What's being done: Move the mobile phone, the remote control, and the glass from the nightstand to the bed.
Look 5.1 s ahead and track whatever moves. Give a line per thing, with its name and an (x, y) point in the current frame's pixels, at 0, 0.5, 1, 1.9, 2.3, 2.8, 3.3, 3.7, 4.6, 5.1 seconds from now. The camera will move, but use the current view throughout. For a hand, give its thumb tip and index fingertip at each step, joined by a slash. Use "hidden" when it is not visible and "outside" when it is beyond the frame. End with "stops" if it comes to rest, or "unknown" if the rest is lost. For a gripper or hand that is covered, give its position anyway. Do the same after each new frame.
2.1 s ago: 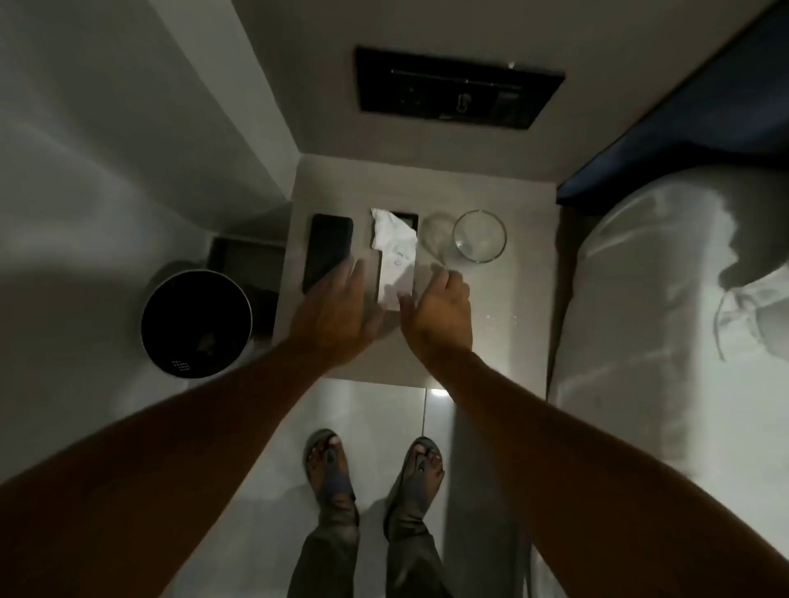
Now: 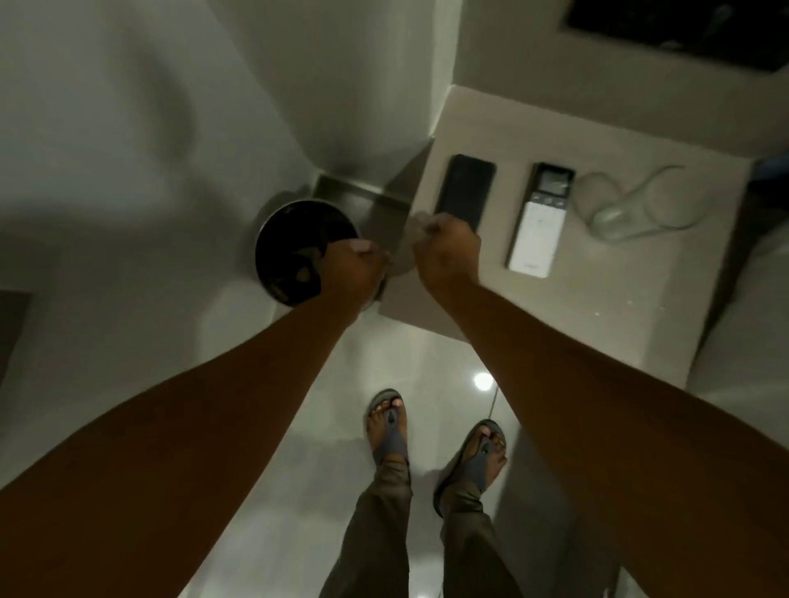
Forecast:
black mobile phone: (466, 191) (471, 189) (471, 215) outside outside stops
white remote control with display: (541, 221) (541, 221) (541, 221) (541, 221) (541, 221) (545, 220) (533, 231) (716, 347) outside outside
left hand: (395, 255)/(392, 260) (497, 231)/(448, 217) (499, 267)/(463, 252) outside (631, 307)/(601, 238) (563, 284)/(527, 253) (567, 285)/(514, 267) (704, 426)/(686, 380) outside (592, 265)/(563, 215)

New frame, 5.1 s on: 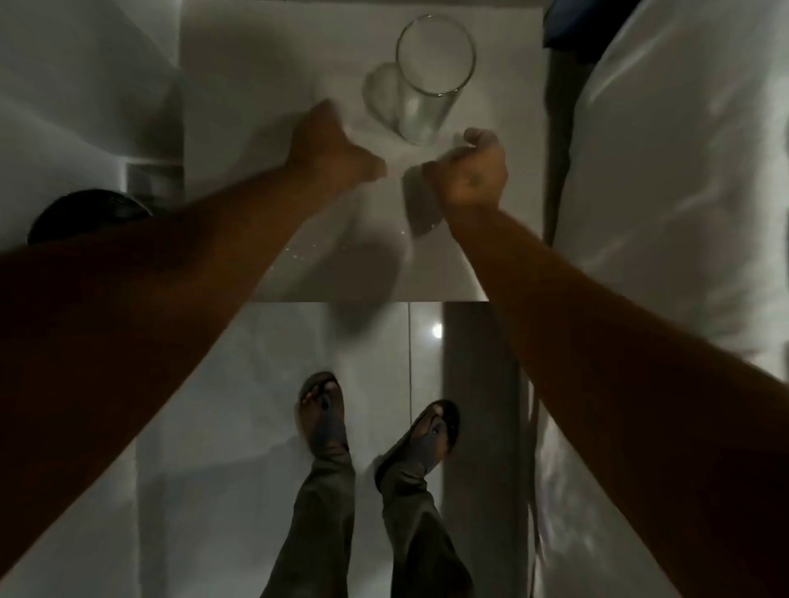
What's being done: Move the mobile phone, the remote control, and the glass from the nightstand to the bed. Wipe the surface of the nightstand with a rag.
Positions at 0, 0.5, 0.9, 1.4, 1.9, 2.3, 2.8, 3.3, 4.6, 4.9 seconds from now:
clear drinking glass: (430, 80) (461, 62) outside outside outside outside outside hidden hidden hidden
orange-red rag: outside outside outside outside outside outside outside (514, 271) (494, 166) (373, 189)
left hand: (393, 173)/(354, 126) (477, 120)/(475, 32) outside outside outside outside outside (506, 308)/(477, 296) (292, 156)/(270, 104) (289, 159)/(269, 106)
right hand: (435, 165)/(462, 139) (447, 102)/(487, 73) outside outside outside outside outside (501, 173)/(507, 174) (460, 170)/(477, 136) (361, 218)/(368, 174)

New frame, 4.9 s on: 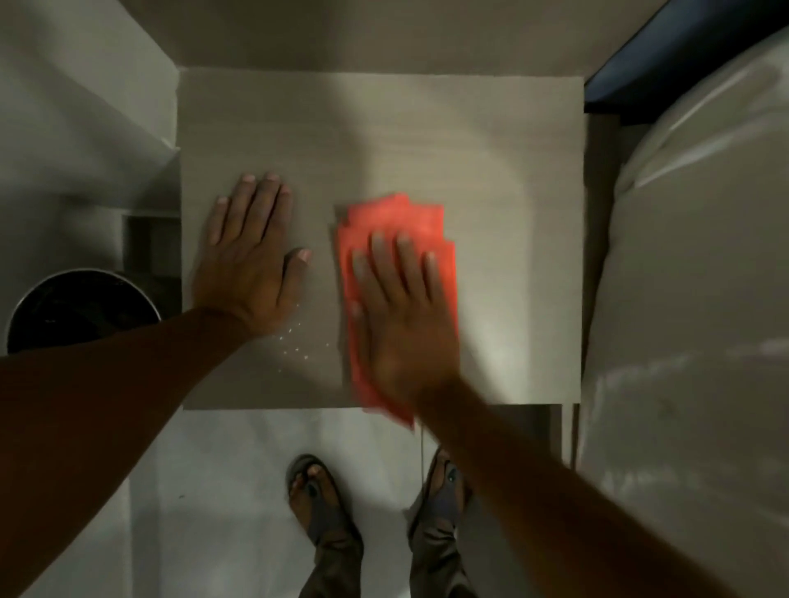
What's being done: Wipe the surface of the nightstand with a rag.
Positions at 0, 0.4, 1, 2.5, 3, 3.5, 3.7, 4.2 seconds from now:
orange-red rag: (397, 296) (526, 146) (493, 193) (264, 278) (289, 348) (319, 372) (245, 253) (236, 369)
left hand: (300, 248)/(277, 188) (299, 248)/(278, 189) (299, 246)/(278, 188) (303, 333)/(317, 287) (319, 324)/(316, 253) (342, 429)/(359, 364) (263, 275)/(268, 204) (267, 380)/(253, 322)
right hand: (382, 316)/(389, 265) (463, 148)/(483, 106) (433, 204)/(442, 161) (459, 210)/(469, 168) stops

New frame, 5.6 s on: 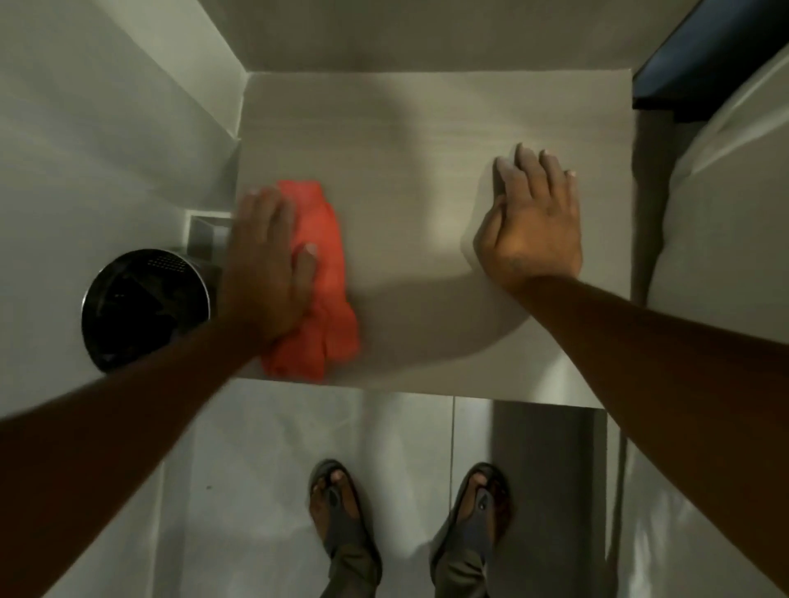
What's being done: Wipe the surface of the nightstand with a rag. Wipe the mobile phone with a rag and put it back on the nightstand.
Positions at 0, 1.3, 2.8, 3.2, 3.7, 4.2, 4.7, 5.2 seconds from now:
black mobile phone: hidden outside (336, 265) (349, 313) (322, 232) (314, 206) (310, 212) (303, 221)
orange-red rag: (308, 281) (493, 282) (391, 290) (355, 255) (451, 276) (484, 312) (488, 310) (511, 320)
left hand: (330, 271)/(310, 228) (721, 431)/(749, 304) (306, 270)/(354, 268) (337, 286)/(371, 268) (295, 250)/(306, 228) (291, 205)/(283, 183) (290, 224)/(273, 207) (379, 256)/(346, 223)
right hand: (499, 203)/(508, 157) outside (402, 293)/(408, 248) (356, 249)/(353, 213) (435, 241)/(446, 225) (470, 260)/(482, 256) (468, 266)/(484, 261) (541, 268)/(542, 236)

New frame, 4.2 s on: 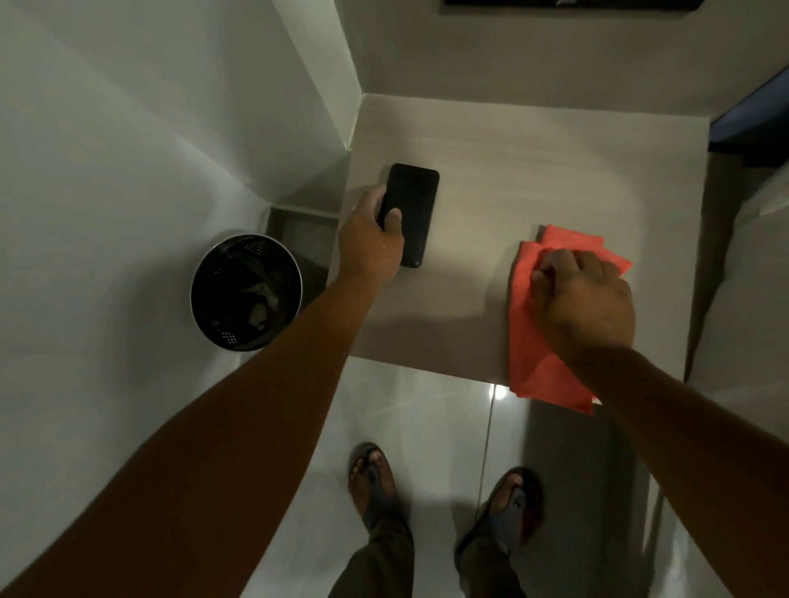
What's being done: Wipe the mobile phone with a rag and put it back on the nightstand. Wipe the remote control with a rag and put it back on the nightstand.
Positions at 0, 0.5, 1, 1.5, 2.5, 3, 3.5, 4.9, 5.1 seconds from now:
black mobile phone: (411, 213) (406, 218) (403, 227) stops
white remote control with display: hidden hidden hidden outside (477, 296) (523, 252) hidden (487, 248) (487, 248)
orange-red rag: (557, 318) (560, 317) (590, 326) (781, 426) (564, 315) (518, 342) (531, 295) (693, 357) (693, 357)
left hand: (393, 211)/(385, 192) (390, 226)/(374, 211) (477, 262)/(446, 231) outside (447, 295)/(486, 295) (501, 331)/(532, 333) (502, 323)/(537, 321) (726, 314)/(623, 303) outside
right hand: (545, 273)/(553, 270) (541, 278)/(555, 275) (618, 286)/(620, 259) outside (524, 298)/(556, 267) (507, 320)/(513, 275) (516, 276)/(524, 233) outside outside

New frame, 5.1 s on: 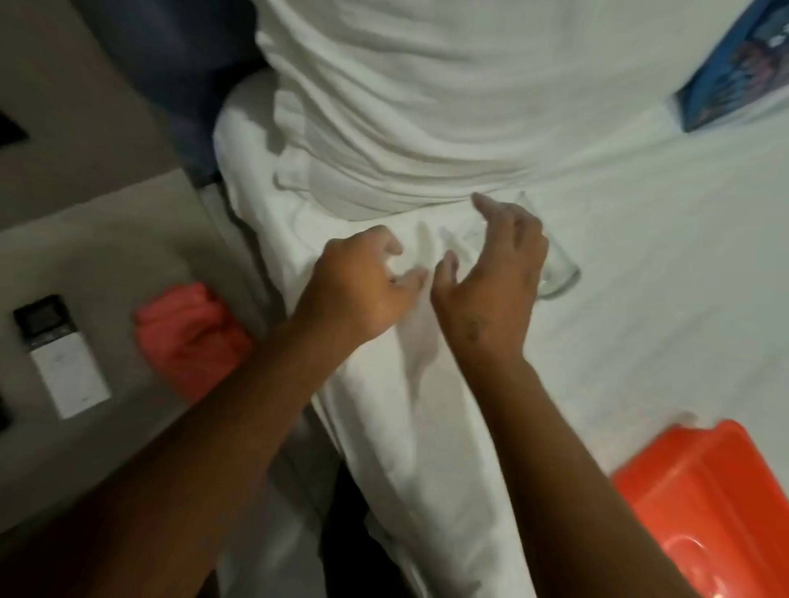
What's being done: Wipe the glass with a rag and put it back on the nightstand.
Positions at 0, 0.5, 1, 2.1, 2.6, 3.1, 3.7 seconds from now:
clear drinking glass: (549, 256) (506, 237) (64, 402) (2, 376) (76, 284) (99, 291) (124, 293)
orange-red rag: (192, 339) (192, 339) (177, 353) (95, 371) (156, 368) (205, 366) (454, 359)
left hand: (427, 271)/(397, 259) (509, 224)/(468, 195) (21, 379)/(74, 368) (65, 337)/(112, 342) (142, 293)/(92, 273) (150, 312)/(93, 284) (434, 428)/(425, 389)
right hand: (451, 261)/(481, 201) (469, 276)/(517, 233) (164, 382)/(181, 333) (87, 339)/(69, 355) unknown

